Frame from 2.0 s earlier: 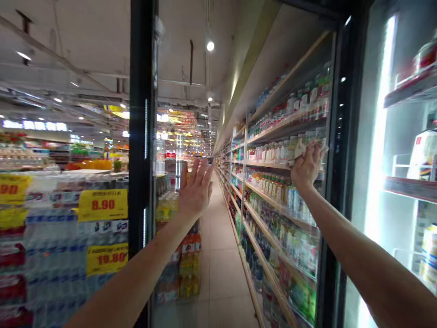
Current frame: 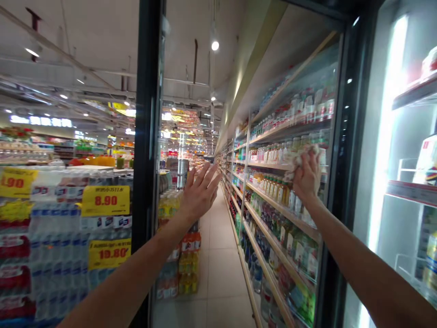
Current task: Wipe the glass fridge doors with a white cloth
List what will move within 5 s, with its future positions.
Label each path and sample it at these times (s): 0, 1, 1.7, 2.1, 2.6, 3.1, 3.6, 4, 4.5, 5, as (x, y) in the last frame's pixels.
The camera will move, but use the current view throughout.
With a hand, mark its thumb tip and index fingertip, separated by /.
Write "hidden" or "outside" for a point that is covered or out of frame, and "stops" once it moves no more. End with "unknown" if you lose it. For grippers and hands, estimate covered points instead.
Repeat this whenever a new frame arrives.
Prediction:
white cleaning cloth: (304, 159) (284, 156) (300, 154) (294, 154) (283, 157) (288, 161) (228, 169) (228, 162) (232, 166) (237, 179)
left hand: (215, 188)/(223, 174) (220, 191)/(224, 173) (219, 190)/(223, 173) (218, 190)/(222, 176) (216, 190)/(222, 177) (216, 191)/(222, 177) (218, 186)/(224, 168) (249, 175)/(249, 159) (247, 181)/(249, 157) (248, 189)/(257, 172)
right hand: (296, 169)/(298, 153) (281, 168)/(281, 152) (294, 161)/(299, 144) (289, 165)/(291, 149) (279, 169)/(279, 153) (285, 175)/(285, 159) (230, 178)/(227, 160) (261, 167)/(263, 148) (273, 163)/(275, 146) (274, 163)/(275, 147)

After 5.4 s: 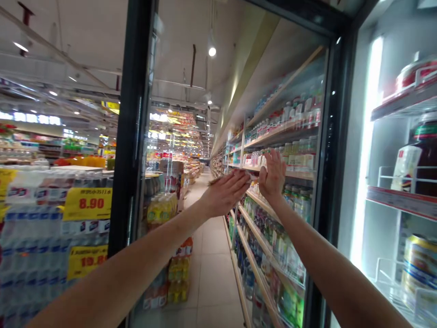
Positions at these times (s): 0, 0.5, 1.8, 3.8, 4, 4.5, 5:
white cleaning cloth: (229, 182) (228, 181) (206, 207) hidden (216, 224) (206, 221) (187, 209)
left hand: (238, 190)/(249, 177) (235, 192)/(248, 182) (209, 221)/(227, 213) unknown

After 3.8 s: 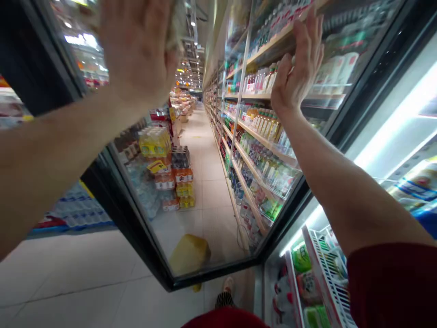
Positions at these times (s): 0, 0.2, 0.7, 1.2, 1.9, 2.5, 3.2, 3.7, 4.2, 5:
white cleaning cloth: hidden (209, 144) (195, 140) (164, 122) (210, 35) (334, 96) (220, 151) (213, 159) (212, 168) (304, 129)
right hand: (287, 53)/(297, 22) (289, 52)/(296, 24) (291, 55)/(293, 30) (292, 56)/(294, 31) (207, 79)/(203, 14) (300, 110)/(324, 84) (221, 160)/(211, 146) (218, 168)/(209, 157) (214, 178)/(205, 166) (295, 139)/(298, 122)

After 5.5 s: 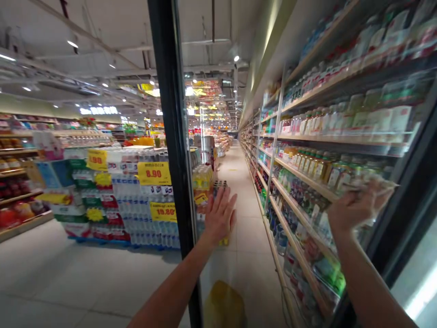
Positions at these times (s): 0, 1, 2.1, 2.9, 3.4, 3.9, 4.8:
white cleaning cloth: (354, 186) (347, 190) (308, 183) (287, 166) (280, 156) (266, 154) (278, 130)
left hand: (232, 210)/(235, 196) (233, 209)/(237, 195) (234, 206)/(239, 193) (300, 183)/(298, 159) (271, 170)/(288, 154) (262, 162)/(272, 143) (272, 138)/(286, 120)

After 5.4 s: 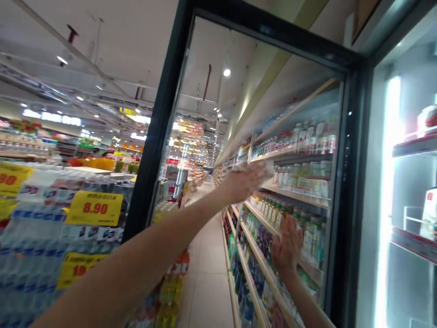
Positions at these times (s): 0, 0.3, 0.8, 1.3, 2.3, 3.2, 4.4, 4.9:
white cleaning cloth: (255, 172) (266, 179) (262, 194) (248, 180) (302, 162) (254, 190) (319, 197) (296, 199)
left hand: (255, 184)/(266, 175) (268, 187)/(277, 179) (262, 197)/(272, 187) (219, 196)/(233, 177) (224, 201)/(231, 183) (224, 201)/(230, 185) (214, 219)/(214, 195) (212, 215)/(216, 195)
right hand: (276, 235)/(282, 219) (278, 236)/(284, 220) (279, 235)/(285, 219) (238, 184)/(248, 170) (290, 176)/(289, 162) (260, 206)/(251, 192) (301, 210)/(305, 197) (278, 221)/(281, 204)

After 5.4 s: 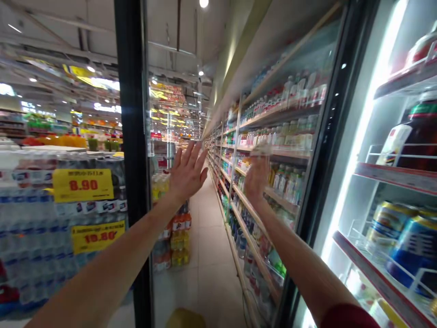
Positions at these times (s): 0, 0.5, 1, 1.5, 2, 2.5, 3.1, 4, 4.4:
white cleaning cloth: (260, 155) (274, 167) (270, 162) (273, 163) (283, 174) (276, 164) (231, 159) (260, 155) (276, 154)
left hand: (206, 169)/(209, 151) (204, 171)/(208, 154) (192, 189)/(192, 170) stops
right hand: (252, 173)/(253, 158) (262, 183)/(265, 169) (258, 180)/(259, 167) (261, 178)/(264, 164) (269, 187)/(272, 175) (266, 176)/(268, 163) (237, 176)/(231, 162) (251, 171)/(252, 157) (260, 167)/(265, 152)

